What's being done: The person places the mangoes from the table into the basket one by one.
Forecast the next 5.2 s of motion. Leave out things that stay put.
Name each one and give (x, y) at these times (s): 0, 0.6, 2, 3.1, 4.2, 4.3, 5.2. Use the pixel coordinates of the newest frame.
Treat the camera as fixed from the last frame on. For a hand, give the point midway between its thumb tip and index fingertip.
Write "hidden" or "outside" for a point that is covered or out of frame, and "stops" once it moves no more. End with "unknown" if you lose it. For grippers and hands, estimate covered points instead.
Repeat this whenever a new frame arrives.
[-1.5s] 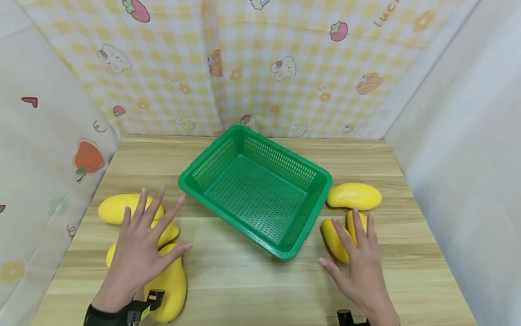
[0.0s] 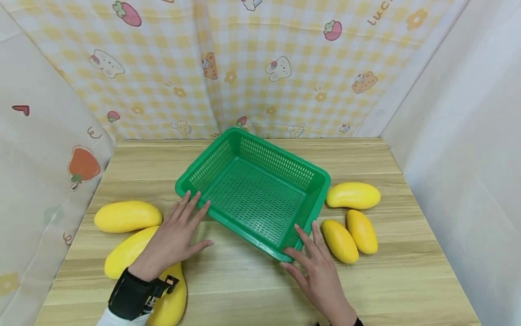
green plastic basket: (253, 194) (253, 192) (250, 195) (252, 202) (251, 203) (251, 205) (254, 223)
left hand: (206, 223) (203, 215) (202, 229) (213, 253) (178, 216) (179, 218) (178, 239)
right hand: (280, 261) (283, 260) (301, 251) (309, 236) (318, 214) (319, 215) (327, 236)

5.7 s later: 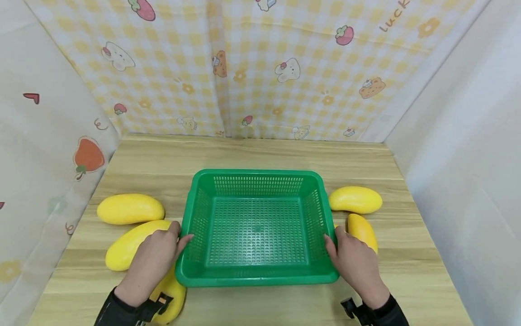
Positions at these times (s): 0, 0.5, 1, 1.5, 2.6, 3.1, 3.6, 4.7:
large yellow mango: (168, 289) (168, 289) (168, 289) (170, 273) (168, 266) (155, 260) (134, 245) (183, 204)
left hand: (181, 241) (182, 240) (155, 250) (161, 260) (164, 269) (148, 267) (129, 251) (178, 210)

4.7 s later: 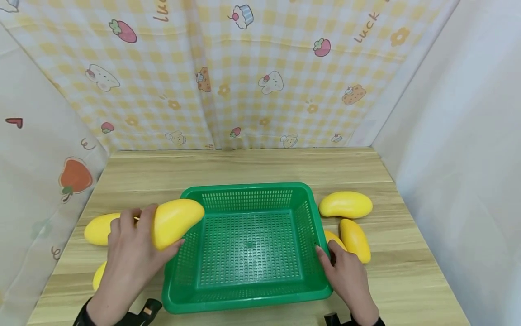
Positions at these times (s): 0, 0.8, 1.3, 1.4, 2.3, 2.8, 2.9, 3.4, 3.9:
large yellow mango: (167, 225) (207, 212) (223, 209) (224, 210) (232, 216) (230, 220) stops
left hand: (163, 230) (206, 212) (221, 210) (222, 210) (230, 217) (229, 223) stops

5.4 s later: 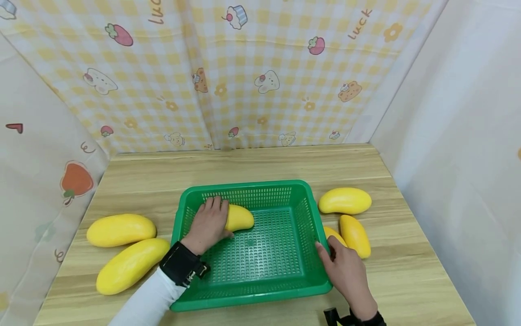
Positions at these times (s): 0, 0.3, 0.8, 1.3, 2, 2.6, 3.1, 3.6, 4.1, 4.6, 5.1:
large yellow mango with greenish tip: (132, 265) (132, 265) (132, 265) (132, 265) (132, 265) (132, 265) (132, 265) (133, 262) (133, 261) (124, 250) (131, 227)
left hand: (226, 222) (227, 221) (223, 216) (191, 210) (151, 233) (113, 231) (120, 249) (133, 262) (132, 260) (117, 250) (124, 233)

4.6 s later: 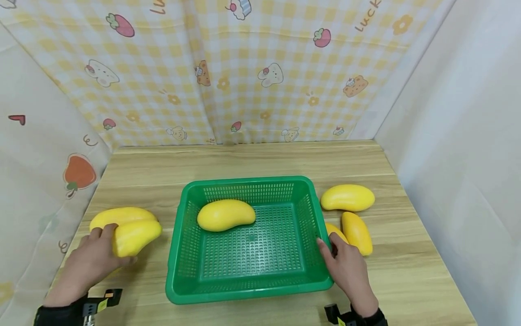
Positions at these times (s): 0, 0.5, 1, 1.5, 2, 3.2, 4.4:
large yellow mango with greenish tip: (125, 244) (132, 221) (156, 214) (190, 210) (213, 216) (231, 236) (228, 241)
left hand: (119, 243) (126, 227) (149, 218) (185, 213) (208, 221) (228, 241) (228, 245)

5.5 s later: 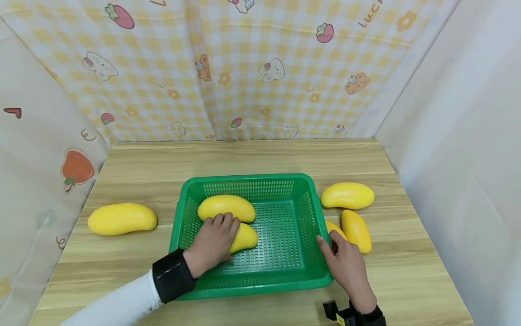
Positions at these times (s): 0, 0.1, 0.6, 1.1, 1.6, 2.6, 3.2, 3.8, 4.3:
large yellow mango: (122, 218) (122, 218) (122, 218) (122, 218) (122, 218) (124, 218) (128, 218) (127, 216) (138, 210)
left hand: (229, 245) (230, 244) (209, 216) (146, 200) (118, 208) (121, 220) (122, 222) (119, 221) (126, 213)

